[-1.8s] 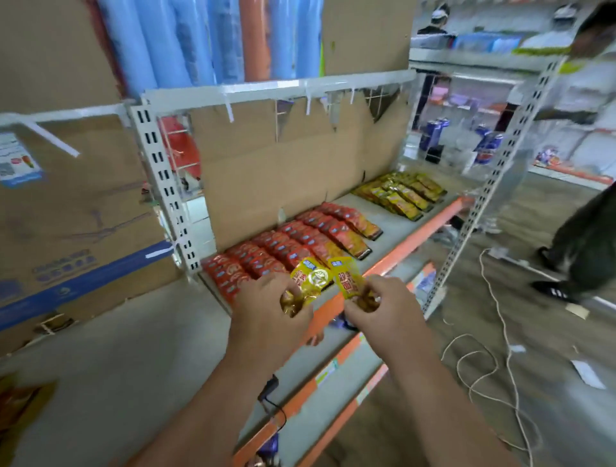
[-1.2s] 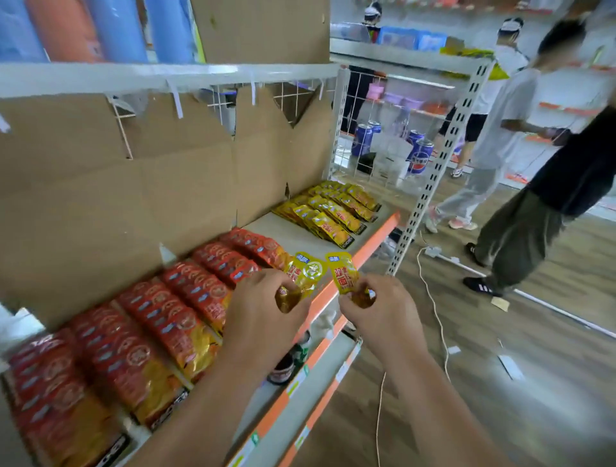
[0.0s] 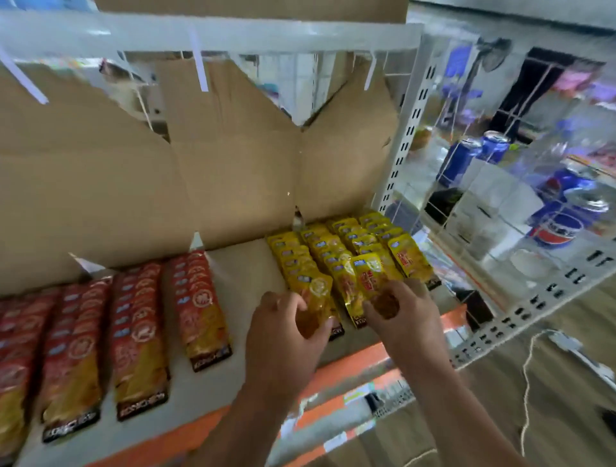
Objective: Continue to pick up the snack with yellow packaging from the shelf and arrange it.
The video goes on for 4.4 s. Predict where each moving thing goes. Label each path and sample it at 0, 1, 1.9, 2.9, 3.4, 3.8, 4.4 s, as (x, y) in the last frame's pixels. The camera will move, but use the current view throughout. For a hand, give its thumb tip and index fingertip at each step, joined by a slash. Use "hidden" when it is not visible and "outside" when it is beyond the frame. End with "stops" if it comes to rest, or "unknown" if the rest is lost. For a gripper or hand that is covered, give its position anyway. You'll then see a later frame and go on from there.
yellow snack packet: (313, 300) (327, 307) stops
yellow snack packet: (374, 283) (347, 294) (344, 296) (347, 297) (354, 312) stops
left hand: (328, 324)/(303, 313) (351, 313)/(318, 316) (345, 309)/(317, 320) (348, 308)/(318, 316) stops
right hand: (364, 306)/(379, 296) (355, 315)/(375, 300) (349, 316)/(371, 303) (361, 313)/(374, 304) (320, 245)/(312, 247) (296, 241)/(288, 247) (293, 240)/(283, 244)

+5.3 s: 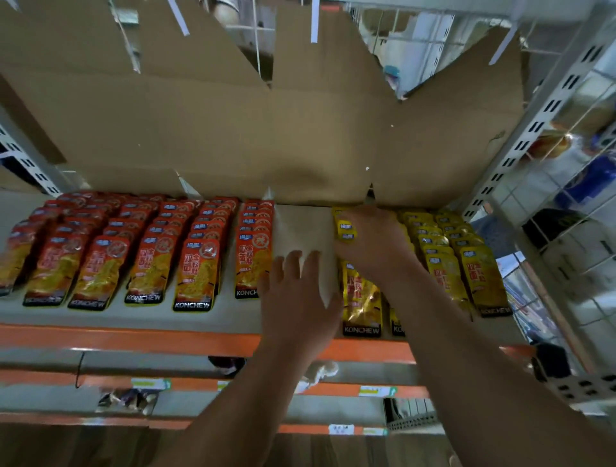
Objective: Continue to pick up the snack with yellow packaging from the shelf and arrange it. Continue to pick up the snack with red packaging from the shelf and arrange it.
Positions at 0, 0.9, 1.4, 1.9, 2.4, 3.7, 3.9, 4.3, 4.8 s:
left hand: (339, 290)/(318, 252) outside outside outside outside outside outside outside outside
right hand: (335, 243)/(341, 226) outside outside outside outside outside outside outside outside

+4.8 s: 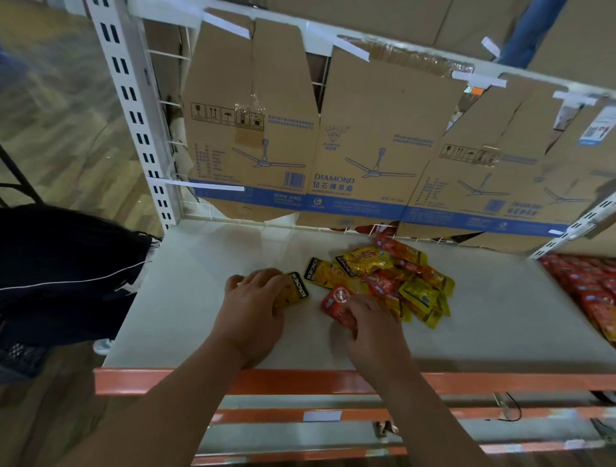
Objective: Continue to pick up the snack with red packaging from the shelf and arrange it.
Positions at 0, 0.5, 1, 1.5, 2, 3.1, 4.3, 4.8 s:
yellow snack packet: (287, 291) (283, 305) (284, 296) (306, 297) (515, 305) outside (602, 319) (606, 321)
red snack packet: (342, 308) (343, 314) (343, 313) (357, 303) (605, 337) outside outside outside
left hand: (275, 314)/(287, 283) (290, 305)/(285, 293) (297, 309)/(279, 279) (313, 318)/(303, 285) (515, 333)/(510, 279) outside (614, 335)/(596, 316) outside/(597, 316)
right hand: (352, 334)/(342, 306) (342, 332)/(349, 308) (337, 328)/(353, 310) (348, 320)/(364, 306) (590, 340)/outside outside outside outside

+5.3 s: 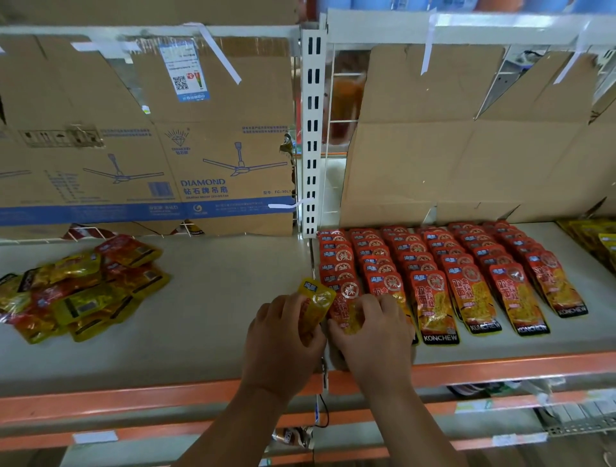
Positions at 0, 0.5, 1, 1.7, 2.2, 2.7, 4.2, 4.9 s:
yellow snack packet: (313, 307) (312, 309) (313, 307) (312, 308) (314, 309) (314, 308) (415, 309) outside
left hand: (320, 325)/(305, 301) (317, 326)/(305, 302) (320, 326)/(305, 299) (318, 326)/(305, 300) (318, 328)/(304, 302) (319, 325)/(305, 300) (413, 334)/(402, 294) outside
right hand: (331, 319)/(357, 305) (350, 255)/(348, 256) (340, 243)/(336, 242) (344, 271)/(315, 267) (363, 250)/(344, 244) (351, 250)/(335, 240) (456, 331)/(455, 313) outside

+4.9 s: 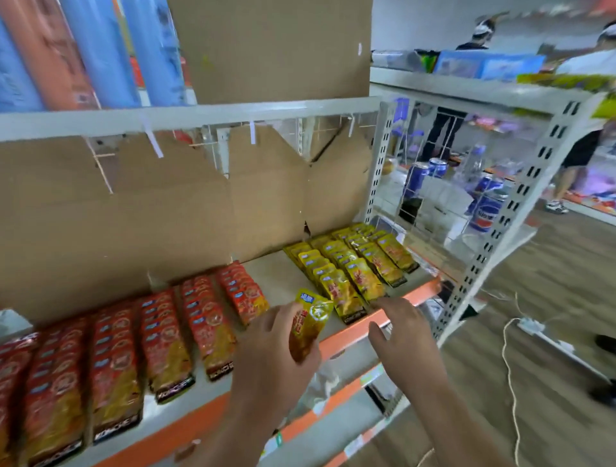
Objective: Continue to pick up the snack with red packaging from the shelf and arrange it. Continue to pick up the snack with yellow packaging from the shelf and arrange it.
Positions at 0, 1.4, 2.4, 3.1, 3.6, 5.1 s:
yellow snack packet: (308, 324) (399, 255) (383, 266) stops
left hand: (313, 345)/(301, 310) (411, 283)/(396, 265) (381, 299)/(373, 287) (377, 299)/(367, 285) (364, 309)/(350, 293) unknown
right hand: (375, 332)/(374, 308) (391, 264)/(394, 240) (379, 280)/(393, 264) (384, 273)/(393, 257) (373, 278)/(373, 260) outside

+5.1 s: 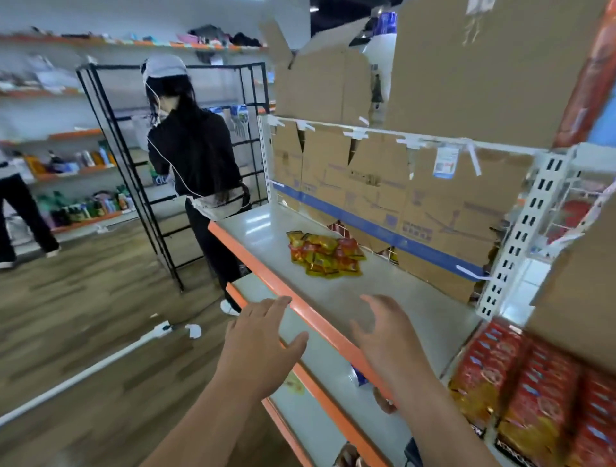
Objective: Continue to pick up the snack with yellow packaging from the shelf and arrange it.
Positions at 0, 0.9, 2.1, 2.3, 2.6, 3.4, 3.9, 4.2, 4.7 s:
yellow snack packet: hidden (297, 245) (289, 250) (288, 251) (289, 252) (377, 315) outside outside outside
yellow snack packet: (324, 262) (314, 246) (311, 245) (313, 247) (313, 246) (409, 325) outside hidden hidden
left hand: (304, 328)/(289, 292) (300, 241)/(301, 237) (278, 255)/(288, 248) (277, 257)/(288, 249) (282, 255)/(291, 249) (364, 329)/(380, 310) outside outside outside
right hand: (353, 321)/(360, 295) (318, 254)/(322, 249) (314, 269)/(333, 269) (317, 272)/(334, 273) (320, 272)/(333, 270) (420, 367)/(437, 365) outside unknown

